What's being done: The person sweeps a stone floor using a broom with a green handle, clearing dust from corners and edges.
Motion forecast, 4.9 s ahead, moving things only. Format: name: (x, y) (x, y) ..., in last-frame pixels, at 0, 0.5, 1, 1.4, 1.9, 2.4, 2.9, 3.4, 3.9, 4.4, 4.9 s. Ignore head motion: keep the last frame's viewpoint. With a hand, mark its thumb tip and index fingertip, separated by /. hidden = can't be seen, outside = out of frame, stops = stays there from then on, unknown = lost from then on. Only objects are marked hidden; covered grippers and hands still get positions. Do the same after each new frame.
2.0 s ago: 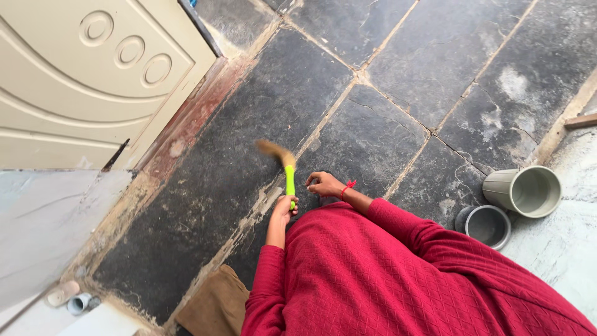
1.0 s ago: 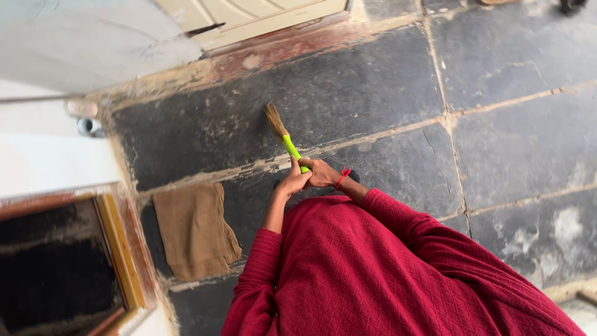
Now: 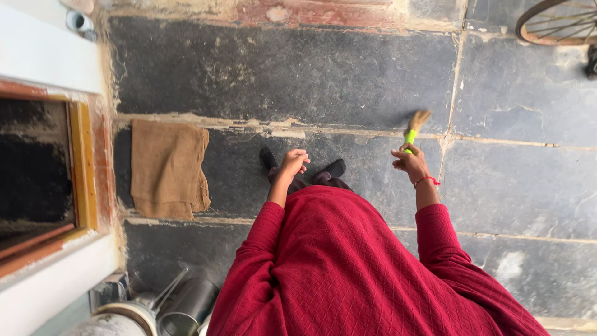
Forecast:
straw broom with green handle: (411, 135) (276, 113) (238, 126) (293, 112) (173, 124) (244, 104) (305, 80) (234, 63) (350, 95) (283, 49) (181, 31)
left hand: (307, 154)/(307, 152) (270, 161)/(273, 159) (232, 162)/(236, 162) (231, 160)/(236, 159) (204, 165)/(210, 165) (213, 150)/(217, 150) (234, 115)/(238, 119) (257, 90)/(261, 94) (261, 87)/(261, 91) (262, 78)/(263, 83) (205, 54)/(209, 60)
right hand: (394, 150)/(400, 150) (303, 156)/(307, 158) (275, 145)/(280, 147) (291, 158)/(292, 154) (231, 151)/(227, 148) (271, 135)/(267, 134) (280, 126)/(279, 123) (263, 93)/(264, 97) (328, 117)/(329, 119) (279, 94)/(278, 103) (201, 71)/(203, 78)

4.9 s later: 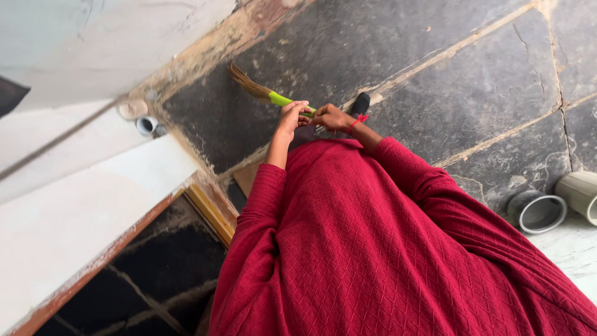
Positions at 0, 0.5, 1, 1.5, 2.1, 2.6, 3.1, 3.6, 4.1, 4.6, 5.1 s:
straw broom with green handle: (276, 97) (298, 55) (216, 87) (305, 40) (331, 30) (294, 83) (413, 33) (370, 37) (476, 27) (376, 6) (366, 39)
left hand: (305, 103)/(307, 104) (271, 109)/(275, 110) (253, 102)/(258, 101) (259, 97)/(264, 96) (275, 85)/(279, 86) (286, 76)/(291, 78) (319, 63)/(321, 66) (367, 31)/(368, 34) (372, 11)/(372, 15) (353, 22)/(353, 26) (331, 30)/(333, 34)
right hand: (312, 120)/(316, 124) (304, 112)/(310, 115) (262, 101)/(270, 103) (335, 67)/(337, 71) (322, 92)/(326, 95) (331, 84)/(334, 91) (377, 69)/(382, 76) (392, 58)/(391, 66) (419, 59)/(420, 66) (367, 53)/(367, 60) (394, 60)/(391, 67)

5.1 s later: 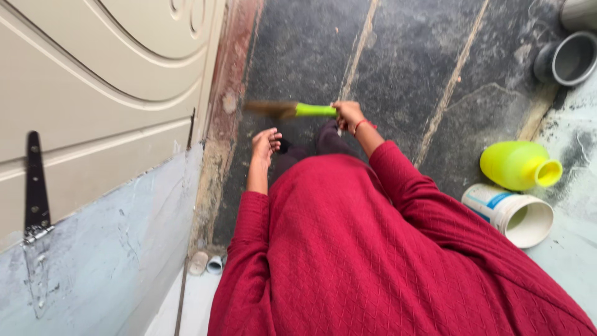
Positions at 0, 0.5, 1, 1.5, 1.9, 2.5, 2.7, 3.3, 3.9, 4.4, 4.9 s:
straw broom with green handle: (300, 109) (342, 45) (416, 27) outside (283, 84) outside outside (269, 43) outside (326, 38) outside
left hand: (273, 128)/(277, 127) (316, 97)/(318, 98) (341, 73)/(343, 74) (328, 63)/(330, 64) (299, 57)/(301, 58) (293, 90)/(295, 88) (297, 88)/(298, 86) (308, 72)/(309, 70) (327, 39)/(328, 37) (342, 43)/(343, 41) (375, 65)/(375, 64)
right hand: (331, 104)/(334, 109) (367, 103)/(370, 104) (423, 52)/(425, 52) (378, 56)/(387, 57) (327, 69)/(337, 65) (320, 32)/(325, 30) (310, 51)/(315, 48) (298, 2)/outside outside (360, 13)/(363, 14) outside

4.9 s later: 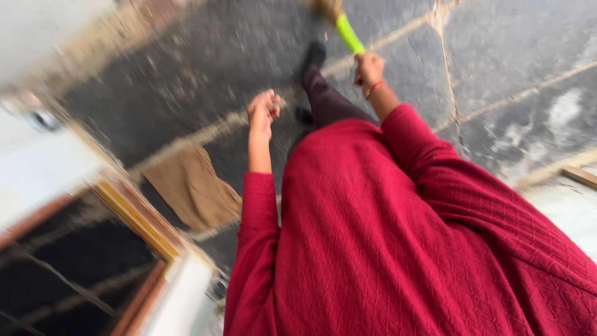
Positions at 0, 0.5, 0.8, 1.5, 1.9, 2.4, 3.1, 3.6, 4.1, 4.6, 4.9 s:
straw broom with green handle: (342, 21) (338, 51) (263, 119) (413, 53) (367, 61) (304, 84) (458, 27) (379, 57) (520, 30) (422, 8) (365, 26)
left hand: (267, 93)/(271, 92) (287, 129)/(291, 125) (293, 123)/(297, 121) (305, 110)/(309, 108) (309, 106)/(314, 104) (311, 101)/(315, 99) (327, 81)/(330, 81) (375, 48)/(376, 50) (382, 40)/(382, 42) (379, 40)/(380, 41) (367, 46)/(367, 47)
right hand: (357, 52)/(359, 58) (332, 117)/(332, 118) (311, 126)/(320, 129) (377, 88)/(382, 93) (346, 110)/(358, 114) (357, 90)/(361, 94) (401, 73)/(406, 78) (414, 70)/(417, 77) (465, 62)/(464, 72) (424, 59)/(429, 67) (420, 47)/(424, 54)

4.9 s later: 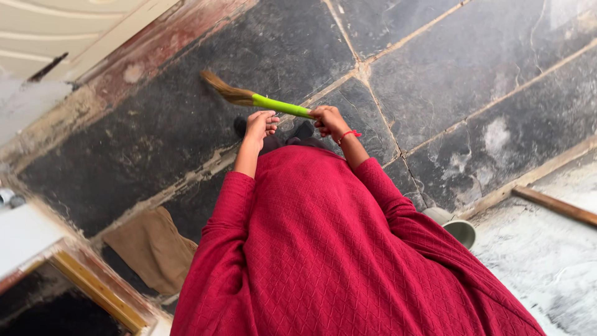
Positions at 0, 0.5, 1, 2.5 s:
straw broom with green handle: (259, 100) (363, 73) (265, 39) outside
left hand: (271, 113)/(273, 114) (267, 116)/(269, 117) (249, 99)/(252, 101) (191, 65)/(196, 66)
right hand: (310, 112)/(316, 117) (362, 91)/(368, 100) (280, 95)/(287, 98) outside/(262, 1)

